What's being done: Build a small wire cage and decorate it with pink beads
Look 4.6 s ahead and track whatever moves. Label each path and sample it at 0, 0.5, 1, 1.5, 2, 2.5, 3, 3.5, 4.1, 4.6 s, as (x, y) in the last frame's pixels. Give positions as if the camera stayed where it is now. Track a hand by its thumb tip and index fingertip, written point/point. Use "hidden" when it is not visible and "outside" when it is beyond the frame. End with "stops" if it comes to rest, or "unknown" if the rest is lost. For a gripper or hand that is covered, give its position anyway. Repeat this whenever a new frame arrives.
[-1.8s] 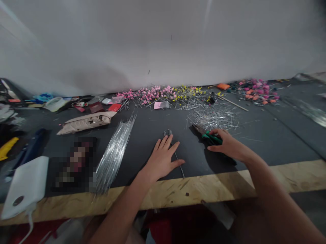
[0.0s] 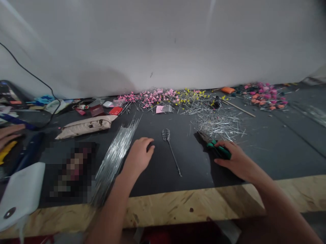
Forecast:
small clear bag of pink beads: (164, 109) (164, 109) (162, 109) (162, 110) (169, 119) (179, 149) (185, 160) (182, 165) (173, 169) (184, 208)
left hand: (151, 146)/(153, 141) (150, 143)/(152, 140) (151, 147)/(154, 143) (152, 148)/(154, 143) (154, 141)/(154, 135) (176, 146)/(176, 140) (181, 155)/(181, 149) (190, 174)/(184, 165) (179, 180)/(178, 191) (181, 197)/(180, 209)
right hand: (216, 157)/(215, 146) (215, 143)/(215, 137) (169, 112)/(169, 115) (166, 108)/(168, 109) (175, 115)/(173, 116) (189, 150)/(188, 150) (192, 155)/(189, 155) (186, 165)/(188, 166) (180, 172)/(184, 180) (183, 187)/(191, 202)

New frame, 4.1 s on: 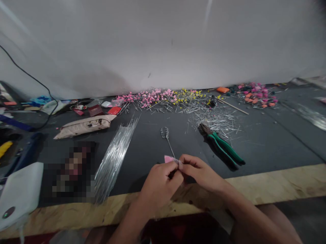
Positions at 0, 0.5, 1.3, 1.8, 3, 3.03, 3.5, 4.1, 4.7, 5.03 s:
small clear bag of pink beads: (173, 162) (183, 194) (185, 184) (187, 190) (182, 160) (182, 161) (183, 163) (183, 166) (182, 166) (182, 169)
left hand: (178, 173)/(177, 183) (181, 188)/(180, 198) (184, 182)/(178, 192) (184, 181)/(181, 193) (187, 170)/(186, 152) (187, 170)/(186, 151) (184, 154)/(185, 159) (185, 156)/(184, 159) (186, 155)/(180, 156) (187, 159)/(180, 156)
right hand: (179, 166)/(182, 173) (182, 178)/(190, 192) (185, 186)/(185, 196) (186, 178)/(194, 199) (187, 168)/(183, 166) (187, 168)/(183, 168) (187, 169)/(181, 170) (194, 176)/(193, 185) (191, 174)/(174, 171) (193, 180)/(174, 177)

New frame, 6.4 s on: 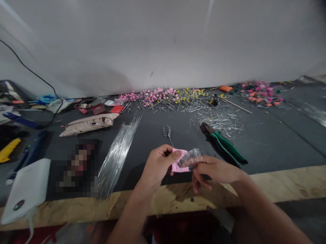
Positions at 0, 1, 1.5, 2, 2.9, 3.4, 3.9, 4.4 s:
small wire cage with long stem: (170, 140) (170, 140) (170, 140) (170, 140) (170, 140) (170, 140) (177, 144) (176, 144)
small clear bag of pink beads: (186, 160) (180, 155) (148, 126) (150, 129) stops
small pink beads: hidden hidden (198, 146) (194, 151) (165, 144) hidden hidden hidden
left hand: (181, 152)/(179, 157) (173, 149)/(171, 154) (146, 126)/(141, 125) (171, 140)/(169, 126) (170, 145)/(169, 146) (160, 146)/(161, 146) (175, 150)/(175, 148) (182, 156)/(182, 158)
right hand: (196, 173)/(178, 169) (201, 138)/(202, 146) (197, 146)/(195, 141) (196, 147)/(192, 142) (188, 172)/(177, 162) (180, 167)/(173, 161) (181, 169)/(177, 164) (181, 157)/(180, 154)

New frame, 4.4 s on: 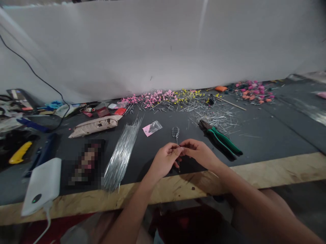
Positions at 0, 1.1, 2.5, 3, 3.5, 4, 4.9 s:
small pink beads: hidden (180, 152) (179, 150) (167, 143) (174, 147) (178, 150) (185, 148)
left hand: (182, 148)/(182, 151) (181, 153)/(187, 153) (181, 152)/(183, 153) (167, 144)/(168, 144) (175, 149)/(176, 148) (179, 151)/(180, 151) (183, 151)/(186, 146)
right hand: (181, 150)/(180, 147) (181, 151)/(179, 154) (181, 148)/(181, 154) (185, 142)/(184, 147) (182, 147)/(182, 144) (180, 150)/(178, 151) (185, 146)/(184, 148)

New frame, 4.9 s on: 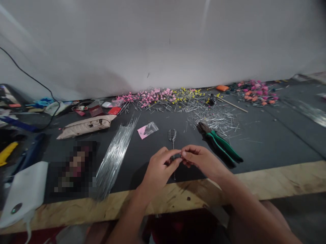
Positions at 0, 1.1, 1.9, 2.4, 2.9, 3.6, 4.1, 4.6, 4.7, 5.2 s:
small pink beads: (181, 155) (179, 157) (181, 157) hidden hidden hidden hidden (162, 143) (162, 142) (167, 147)
left hand: (179, 159)/(182, 153) (176, 158)/(178, 158) (180, 160)/(181, 161) (170, 157)/(176, 151) (171, 157)/(176, 152) (162, 136)/(163, 138) (167, 144)/(167, 143) (169, 143)/(170, 142) (169, 143)/(169, 141) (169, 152)/(170, 148)
right hand: (182, 154)/(180, 156) (180, 157)/(175, 157) (183, 157)/(181, 163) (184, 148)/(186, 148) (179, 151)/(178, 150) (181, 139)/(178, 136) (171, 134)/(174, 132) (179, 134)/(180, 132) stops

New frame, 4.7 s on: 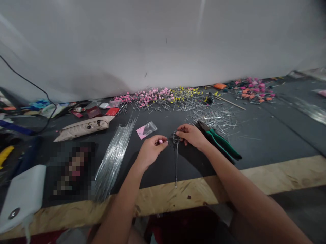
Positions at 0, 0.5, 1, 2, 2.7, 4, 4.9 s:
small wire cage with long stem: (176, 148) (176, 147) (178, 148) (177, 148) (180, 149) (183, 154) (189, 154)
small pink beads: (161, 142) (166, 146) (167, 144) (174, 143) (171, 144) (185, 159) (181, 155)
left hand: (168, 142)/(168, 141) (168, 152)/(169, 147) (165, 148)/(167, 142) (174, 145)/(174, 143) (171, 145)/(171, 144) (185, 159)/(185, 161) (181, 156)/(181, 156)
right hand: (176, 134)/(177, 131) (176, 132)/(177, 131) (179, 132)/(180, 130) (180, 132)/(178, 130) (186, 133)/(184, 132) (185, 139)/(180, 135) (185, 137)/(182, 137)

